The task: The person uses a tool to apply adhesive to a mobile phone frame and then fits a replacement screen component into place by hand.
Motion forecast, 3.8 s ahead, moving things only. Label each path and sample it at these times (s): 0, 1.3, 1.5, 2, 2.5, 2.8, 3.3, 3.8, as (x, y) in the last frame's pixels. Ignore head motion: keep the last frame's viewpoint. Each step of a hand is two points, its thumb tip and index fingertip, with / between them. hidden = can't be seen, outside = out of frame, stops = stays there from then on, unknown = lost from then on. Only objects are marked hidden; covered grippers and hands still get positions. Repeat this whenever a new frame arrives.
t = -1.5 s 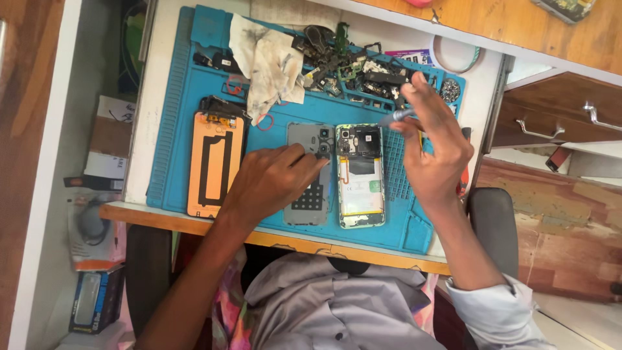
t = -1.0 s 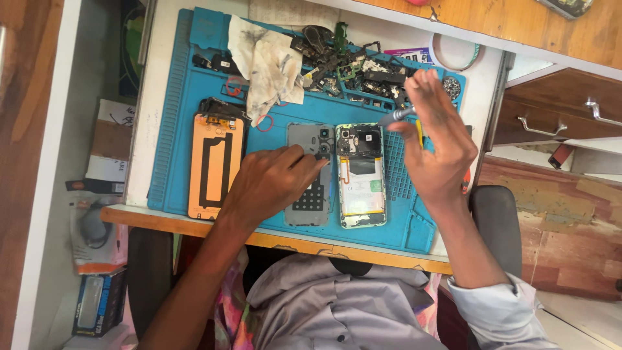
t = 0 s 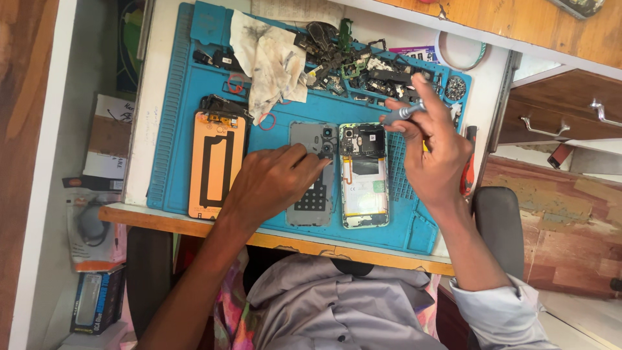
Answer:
grey precision screwdriver: (401, 115) (408, 200) (410, 195) (413, 181) (417, 192) (412, 197) (406, 202) (407, 205)
opened green-edged phone frame with white battery: (364, 175) (364, 163) (363, 160) (360, 157) (364, 156) stops
left hand: (321, 165)/(307, 168) (320, 160)/(302, 162) (320, 158)/(300, 160) (334, 172)/(312, 168) (361, 216)/(363, 195) (362, 216)/(364, 195) (364, 216)/(373, 194) (366, 214)/(367, 194)
right hand: (407, 117)/(421, 76) (367, 220)/(386, 181) (363, 215)/(391, 174) (414, 187)/(437, 147) (423, 199)/(441, 166) (426, 201)/(435, 174) (401, 203)/(409, 194) (414, 214)/(402, 202)

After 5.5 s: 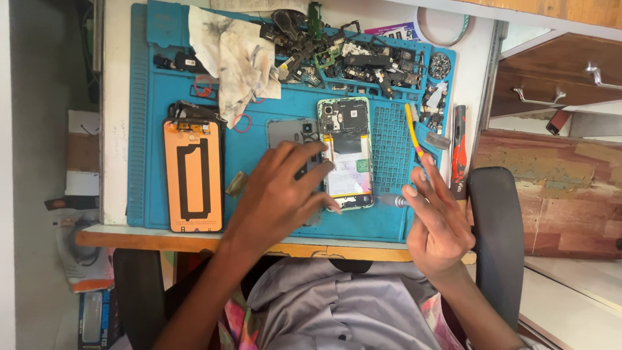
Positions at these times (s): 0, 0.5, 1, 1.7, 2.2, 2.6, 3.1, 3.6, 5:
grey precision screwdriver: (397, 200) (397, 201) (403, 198) (403, 195) (409, 190) (393, 203) (387, 210) hidden (383, 204)
left hand: (334, 203)/(328, 168) (314, 193)/(323, 179) (320, 195)/(327, 183) (344, 211)/(355, 194) (339, 194)/(335, 188) (305, 161)/(290, 155) (301, 167)/(287, 160) (351, 204)/(355, 182) (360, 211)/(355, 198)
right hand: (420, 192)/(410, 181) (402, 199)/(409, 185) (418, 195)/(419, 172) (419, 196)/(422, 171) (416, 192)/(432, 162) (407, 202)/(399, 187) (381, 212)/(389, 206) (398, 212)/(371, 205) (391, 200)/(389, 190)

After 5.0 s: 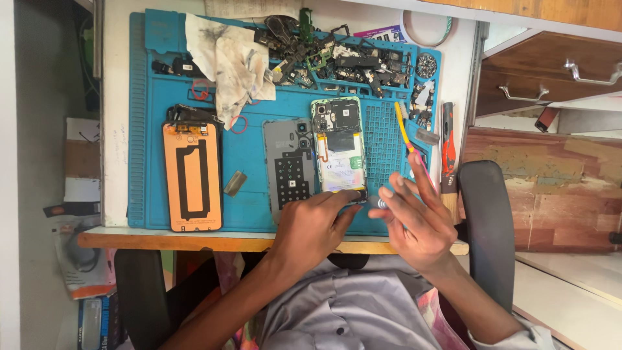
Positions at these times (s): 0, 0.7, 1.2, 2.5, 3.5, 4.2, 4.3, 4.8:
grey precision screwdriver: (379, 202) (385, 200) (390, 195) (397, 195) (382, 200) (370, 207) (369, 209) (367, 217)
left hand: (357, 209)/(352, 197) (358, 209)/(356, 196) (357, 210)/(356, 194) (361, 213)/(359, 198) (295, 154)/(279, 157) (297, 155)/(278, 159) (293, 152)/(275, 157) (286, 148)/(272, 152)
right hand: (387, 198)/(385, 188) (400, 195)/(392, 180) (393, 197)/(402, 171) (399, 197)/(418, 167) (382, 198)/(391, 178) (355, 212)/(358, 207) (356, 212)/(362, 205) (369, 219)/(355, 218)

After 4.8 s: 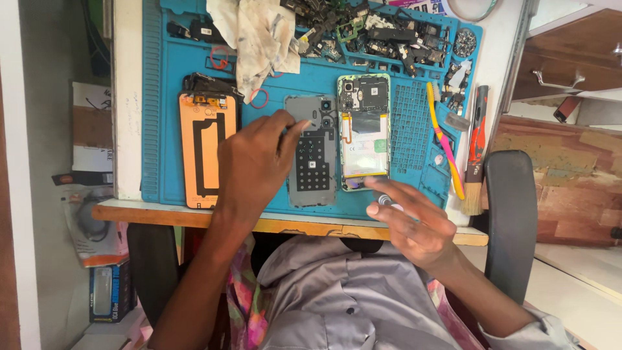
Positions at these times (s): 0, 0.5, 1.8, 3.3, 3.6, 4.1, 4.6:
grey precision screwdriver: (385, 201) hidden (392, 188) (398, 179) (401, 178) (390, 187) (394, 187)
left hand: (305, 125)/(290, 128) (367, 206)/(398, 188) (366, 186)/(347, 172) (367, 195)/(358, 183) stops
right hand: (386, 203)/(374, 202) (407, 199)/(376, 197) (413, 184)/(405, 170) (414, 181)/(420, 149) (416, 183)/(425, 149) (416, 188)/(401, 173) (411, 181)/(404, 165)

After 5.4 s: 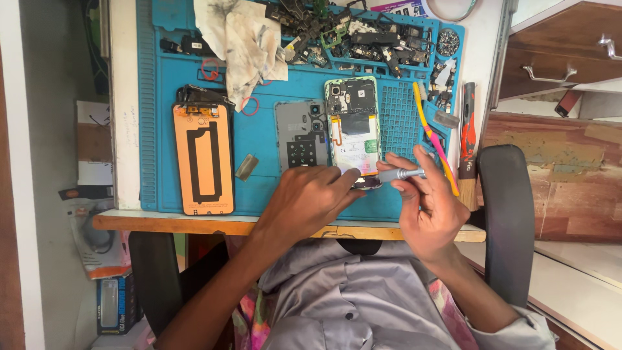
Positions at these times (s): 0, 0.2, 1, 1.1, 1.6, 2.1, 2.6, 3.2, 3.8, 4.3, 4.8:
grey precision screwdriver: (397, 174) (395, 173) (374, 182) (374, 181) hidden hidden hidden hidden hidden hidden (378, 181)
left hand: (362, 197)/(348, 183) (362, 197)/(349, 181) (360, 198)/(348, 181) (359, 197)/(349, 181) (358, 196)/(348, 179) (358, 199)/(381, 180) (370, 201)/(366, 183) (355, 198)/(376, 185) (370, 198)/(379, 173) (360, 189)/(376, 179) (367, 203)/(361, 194)
right hand: (406, 177)/(421, 145) (400, 175)/(414, 145) (375, 185)/(382, 170) (372, 183)/(384, 169) (395, 194)/(368, 184) (377, 202)/(367, 179) (356, 209)/(360, 178) (370, 219)/(361, 179) (378, 210)/(373, 169) (373, 211)/(367, 168) (380, 178)/(389, 154)

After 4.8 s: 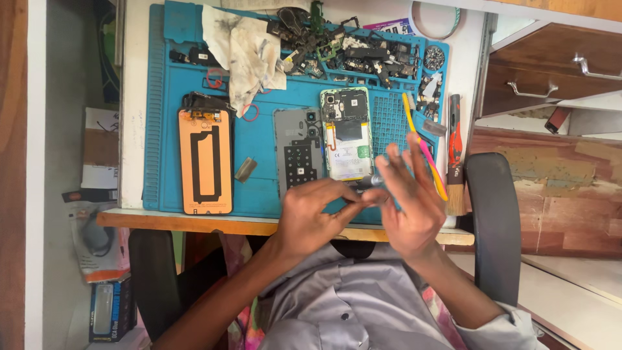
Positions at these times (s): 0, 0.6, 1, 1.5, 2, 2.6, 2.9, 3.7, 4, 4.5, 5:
grey precision screwdriver: (372, 181) (377, 181) (373, 185) (371, 185) (375, 185) (376, 184) (376, 183) (386, 177) (381, 182) (378, 179) (369, 190)
left hand: (362, 203)/(356, 195) (351, 195)/(345, 178) (350, 193)/(345, 178) (351, 192)/(346, 177) (351, 193)/(345, 178) (351, 194)/(347, 177) (352, 194)/(347, 177) (353, 193)/(347, 176) (351, 195)/(348, 186) (309, 156)/(291, 152) (304, 156)/(290, 150)
right hand: (374, 179)/(382, 156) (399, 182)/(388, 159) (368, 190)/(379, 169) (397, 195)/(376, 176) (385, 184)/(384, 168) (400, 186)/(385, 166) (390, 186)/(388, 166) (400, 178)/(407, 147) (388, 184)/(406, 151) (391, 184)/(396, 147) (368, 197)/(358, 189)

